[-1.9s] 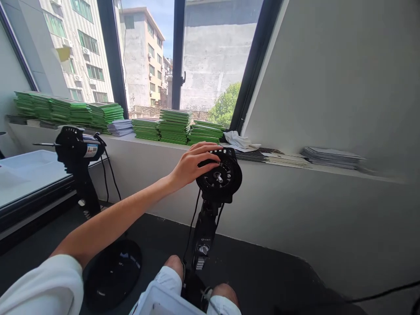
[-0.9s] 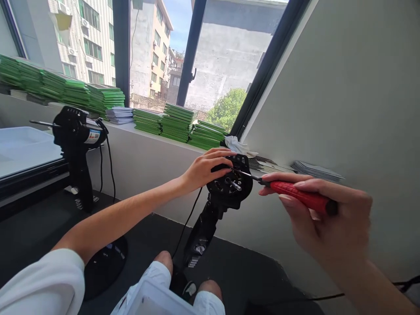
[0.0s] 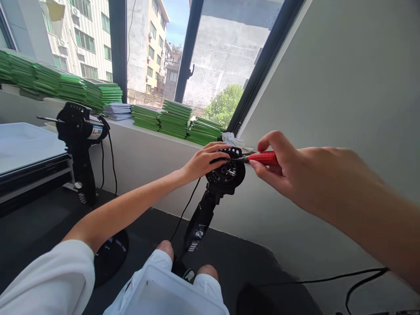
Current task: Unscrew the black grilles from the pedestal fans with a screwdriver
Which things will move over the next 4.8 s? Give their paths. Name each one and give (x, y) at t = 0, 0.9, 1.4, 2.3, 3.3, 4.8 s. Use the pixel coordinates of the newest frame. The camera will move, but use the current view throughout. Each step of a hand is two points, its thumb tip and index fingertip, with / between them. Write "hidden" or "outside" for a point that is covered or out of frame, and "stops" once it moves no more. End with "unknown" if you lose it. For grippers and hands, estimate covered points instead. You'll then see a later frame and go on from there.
red-handled screwdriver: (260, 158) (260, 151) (256, 150) (260, 151) (255, 150) (260, 143)
right hand: (255, 157)/(271, 155) (251, 152)/(268, 148) (252, 151)/(265, 144) (250, 152)/(265, 144) (245, 151)/(265, 139) (251, 145)/(271, 143)

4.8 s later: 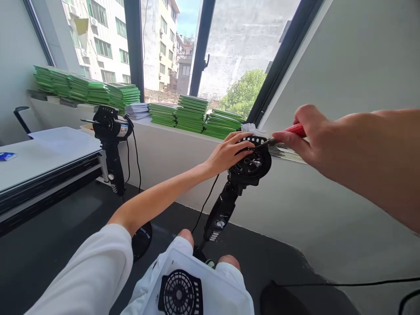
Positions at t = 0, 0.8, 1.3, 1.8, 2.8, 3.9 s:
red-handled screwdriver: (292, 132) (290, 142) (294, 143) (298, 141) (291, 145) (301, 147)
left hand: (252, 150)/(256, 149) (249, 143)/(250, 131) (249, 142)/(252, 137) (251, 141)/(254, 137) (252, 143)/(256, 138) (253, 143)/(260, 139)
right hand: (281, 134)/(305, 131) (281, 142)/(292, 134) (279, 145)/(302, 139) (284, 142)/(309, 138) (285, 145)/(297, 136) (291, 143)/(308, 145)

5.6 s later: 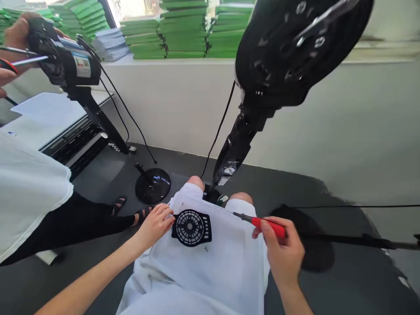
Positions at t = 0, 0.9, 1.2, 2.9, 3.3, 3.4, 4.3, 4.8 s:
round black plastic grille: (191, 227) (211, 231) stops
left hand: (174, 217)/(177, 217) (173, 226)/(171, 227) (172, 229)/(170, 230) (280, 30)/(272, 46) (271, 49)/(276, 51) (269, 54)/(274, 52) (275, 44)/(269, 54) (275, 45)/(269, 58)

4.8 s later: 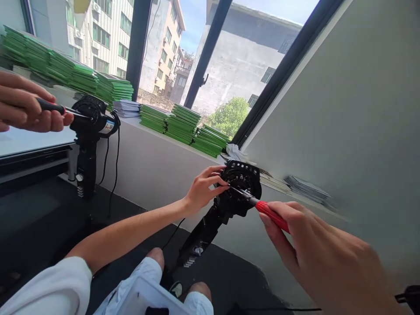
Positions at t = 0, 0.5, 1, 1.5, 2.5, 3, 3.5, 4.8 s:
red-handled screwdriver: (266, 209) (260, 202) hidden hidden hidden hidden hidden hidden
left hand: (230, 186)/(227, 188) (230, 188)/(229, 190) (222, 192)/(224, 190) (224, 193)/(225, 189) unknown
right hand: (265, 213)/(269, 210) (262, 205)/(269, 205) (252, 195)/(252, 189) (258, 197)/(262, 195) (256, 210)/(244, 196) (250, 204)/(246, 198) (257, 201)/(252, 199) (245, 187)/(251, 178)

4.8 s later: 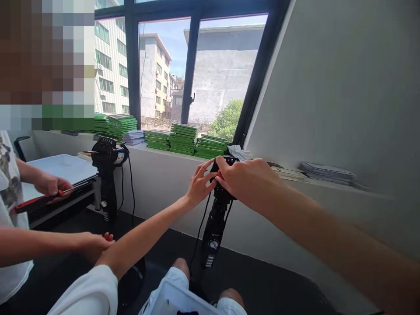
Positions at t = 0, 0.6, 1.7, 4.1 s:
left hand: (216, 178)/(219, 175) (215, 177)/(219, 174) (214, 185)/(218, 176) (220, 189)/(223, 191)
right hand: (221, 175)/(227, 168) (218, 167)/(225, 162) (219, 172)/(225, 165) unknown

